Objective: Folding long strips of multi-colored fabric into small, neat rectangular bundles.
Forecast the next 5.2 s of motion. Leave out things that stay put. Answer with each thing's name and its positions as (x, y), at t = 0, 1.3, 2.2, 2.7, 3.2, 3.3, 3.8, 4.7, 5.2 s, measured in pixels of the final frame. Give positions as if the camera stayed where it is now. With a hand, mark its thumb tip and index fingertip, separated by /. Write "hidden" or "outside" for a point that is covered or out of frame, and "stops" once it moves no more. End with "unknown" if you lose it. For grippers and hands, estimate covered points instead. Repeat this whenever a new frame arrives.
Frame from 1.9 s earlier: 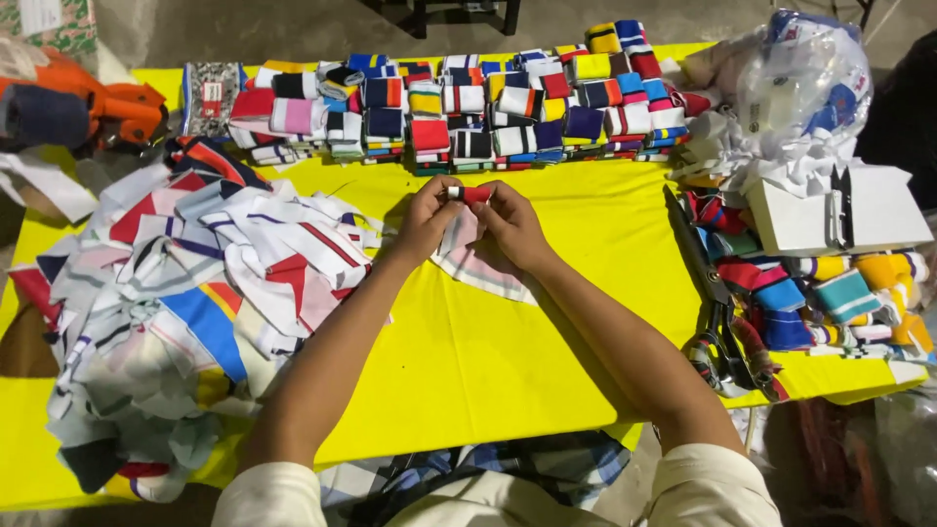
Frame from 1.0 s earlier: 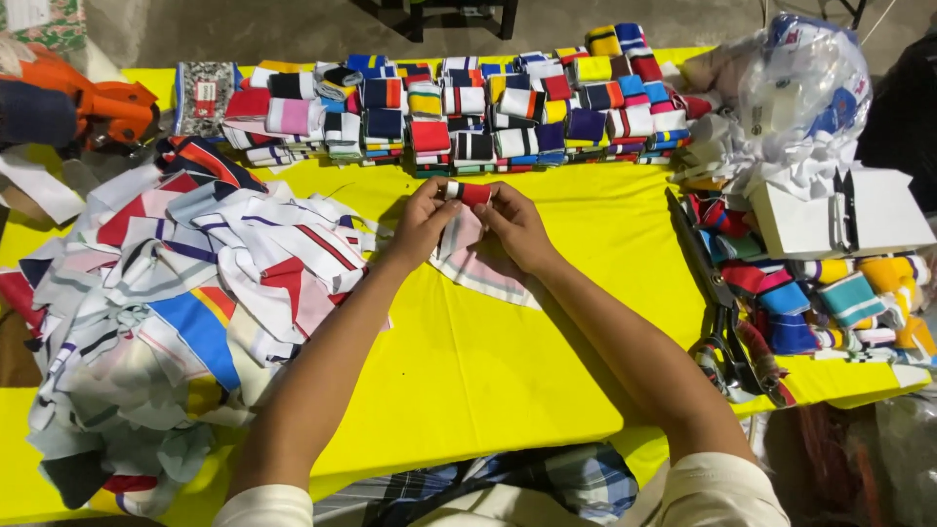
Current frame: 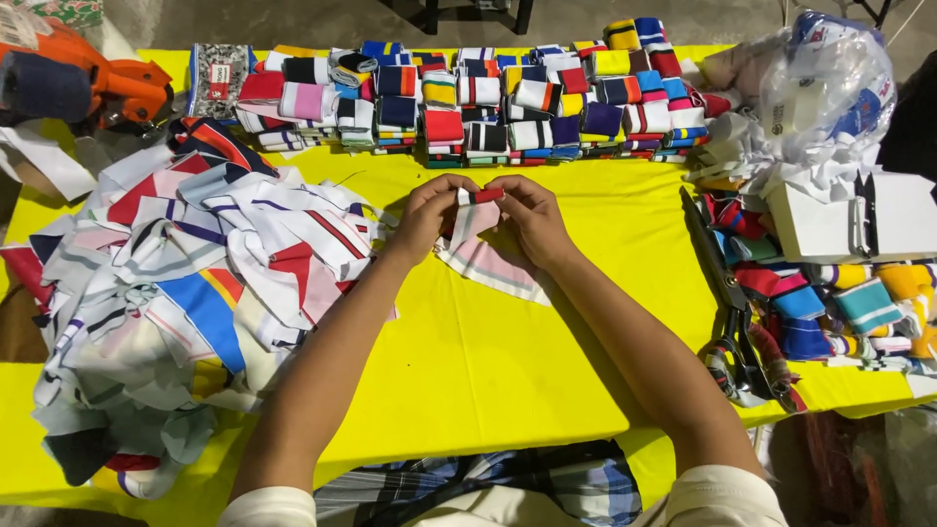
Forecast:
left hand: (458, 192)/(478, 184) (476, 197)/(474, 183) (472, 196)/(478, 194) (475, 190)/(480, 191) (470, 199)/(473, 192) (471, 200)/(474, 192) (467, 204)/(475, 193) (479, 206)/(478, 196) (476, 199)/(469, 176)

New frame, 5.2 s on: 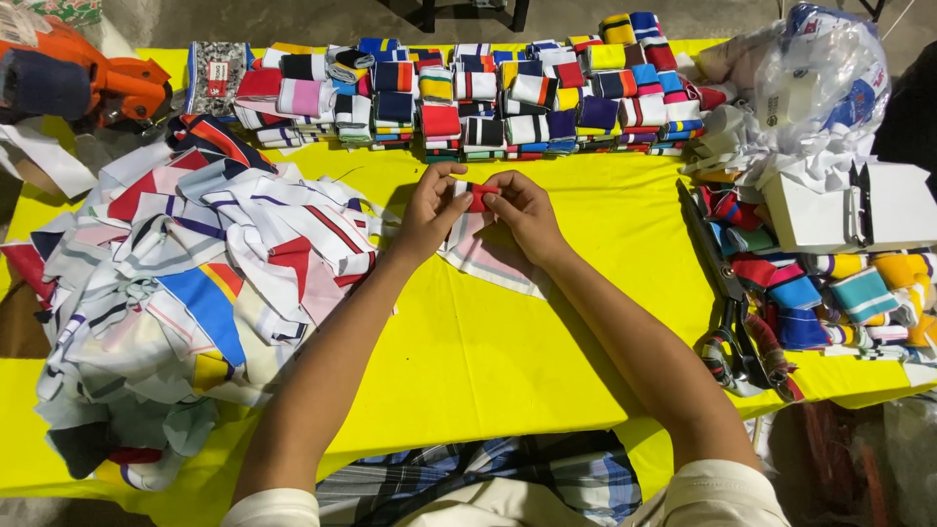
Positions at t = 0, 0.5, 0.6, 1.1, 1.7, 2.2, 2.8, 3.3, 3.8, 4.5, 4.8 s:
red and pink fabric strip with white striped edge: (474, 227) (479, 233) (479, 237) (476, 231) (477, 231) (476, 231) (476, 228) (473, 228) (473, 223) (464, 190) (469, 224)
left hand: (471, 194)/(465, 171) (467, 196)/(471, 192) (467, 195)/(469, 192) (468, 192)/(469, 191) (469, 193)/(469, 191) (470, 193)/(470, 191) (467, 192)/(468, 188) (468, 193)/(467, 187) (474, 201)/(474, 182) (465, 194)/(459, 164) (466, 211)/(462, 200)
right hand: (484, 199)/(480, 187) (477, 203)/(471, 193) (478, 203)/(470, 194) (479, 204)/(469, 192) (481, 207)/(470, 194) (481, 205)/(470, 194) (480, 205)/(470, 193) (479, 202)/(468, 193) (483, 198)/(475, 191) (467, 176)/(466, 173) (472, 204)/(469, 201)

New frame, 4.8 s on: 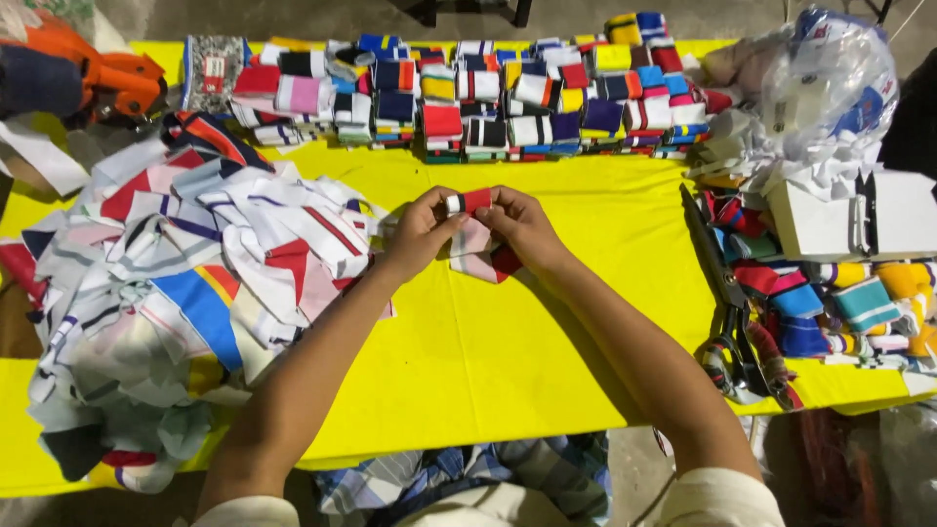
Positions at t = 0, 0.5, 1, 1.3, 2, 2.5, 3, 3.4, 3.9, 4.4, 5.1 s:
right hand: (477, 209)/(473, 205) (477, 210)/(471, 204) (476, 212)/(470, 203) (478, 212)/(471, 202) (478, 212)/(470, 202) (479, 213)/(472, 203) (477, 211)/(471, 201) (486, 210)/(478, 199) (482, 211)/(478, 199) (479, 209)/(478, 179) (470, 216)/(469, 215)

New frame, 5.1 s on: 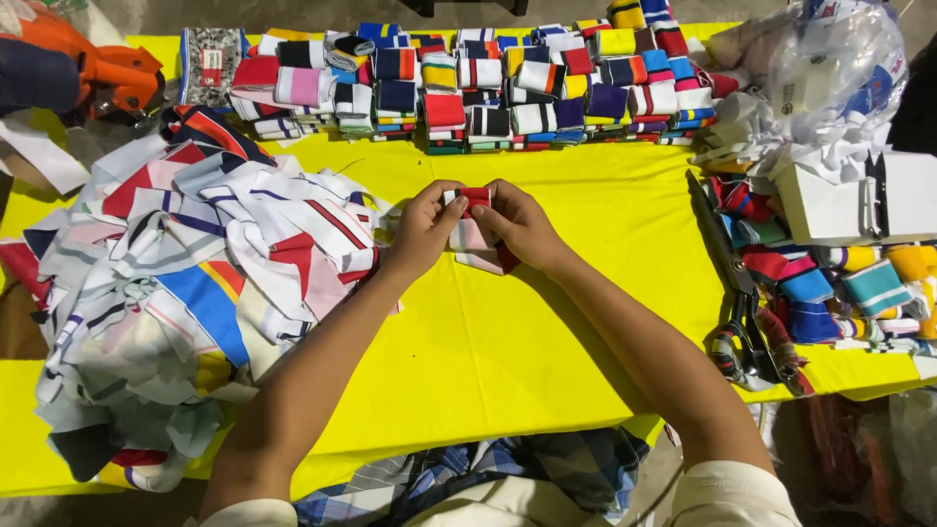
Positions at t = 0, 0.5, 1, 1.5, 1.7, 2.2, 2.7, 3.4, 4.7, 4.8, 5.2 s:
red and pink fabric strip with white striped edge: (470, 220) (479, 224) (477, 217) (476, 207) (478, 202) (481, 217) (477, 204) (472, 193) (467, 198) (467, 198) (477, 202)
right hand: (474, 207)/(472, 206) (493, 200)/(481, 188) (485, 202)/(485, 188) (478, 199)/(471, 197) (485, 197)/(477, 188) (492, 197)/(481, 188) (483, 203)/(478, 186) (480, 196)/(474, 185) (472, 206)/(463, 191) (470, 211)/(461, 194) (479, 203)/(470, 189)

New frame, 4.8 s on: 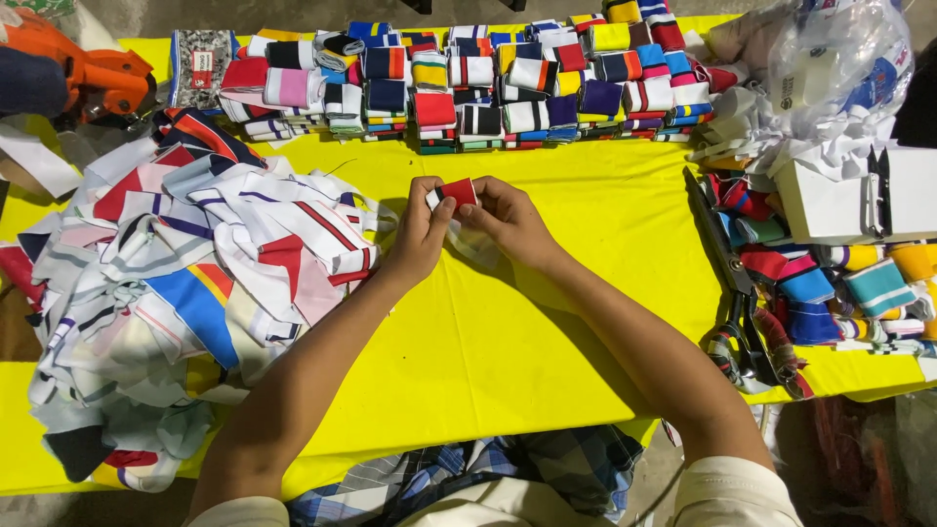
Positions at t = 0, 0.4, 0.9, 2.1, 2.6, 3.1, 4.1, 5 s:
red and pink fabric strip with white striped edge: (457, 199) (468, 203) (472, 199) (472, 208) (467, 195) (475, 193) (469, 203) (483, 187)
left hand: (444, 197)/(446, 199) (458, 204)/(457, 197) (461, 209)/(459, 184) (451, 208)/(463, 198) (447, 199)/(449, 192) (458, 205)/(465, 191) (455, 206)/(466, 173) (446, 196)/(451, 191)
right hand: (461, 212)/(452, 195) (470, 204)/(461, 190) (476, 194)/(472, 173) (486, 190)/(468, 180) (473, 197)/(474, 173) (493, 193)/(479, 169) (469, 210)/(471, 182) (492, 179)/(491, 170)

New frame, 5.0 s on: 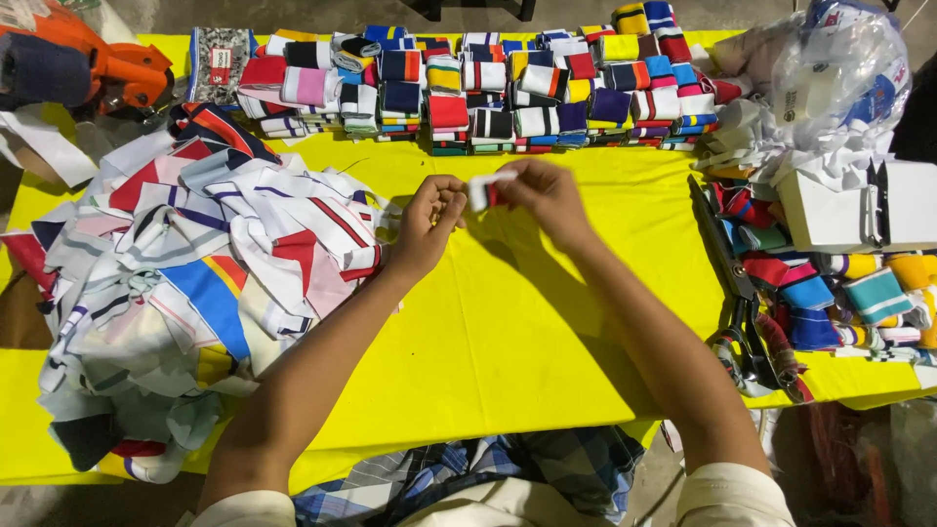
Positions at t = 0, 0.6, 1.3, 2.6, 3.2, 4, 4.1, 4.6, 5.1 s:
red and pink fabric strip with white striped edge: (492, 190) (540, 112) (536, 119) stops
white fabric strip with purple stripe: hidden hidden hidden (405, 228) (508, 185) (510, 187) (514, 214) (531, 222) (521, 271)
left hand: (456, 198)/(460, 194) (459, 196)/(471, 203) (458, 199)/(470, 208) (410, 195)/(407, 202) (441, 216)/(427, 229) (342, 238)/(351, 234) (325, 223)/(337, 219) (436, 251)/(439, 229) (495, 268)/(486, 199)
right hand: (501, 183)/(500, 174) (540, 97)/(542, 96) (513, 187)/(514, 177) (453, 260)/(453, 215) (613, 135)/(606, 141) (732, 127)/(727, 129) (706, 137)/(706, 131) (638, 172)/(611, 146) (530, 219)/(524, 233)

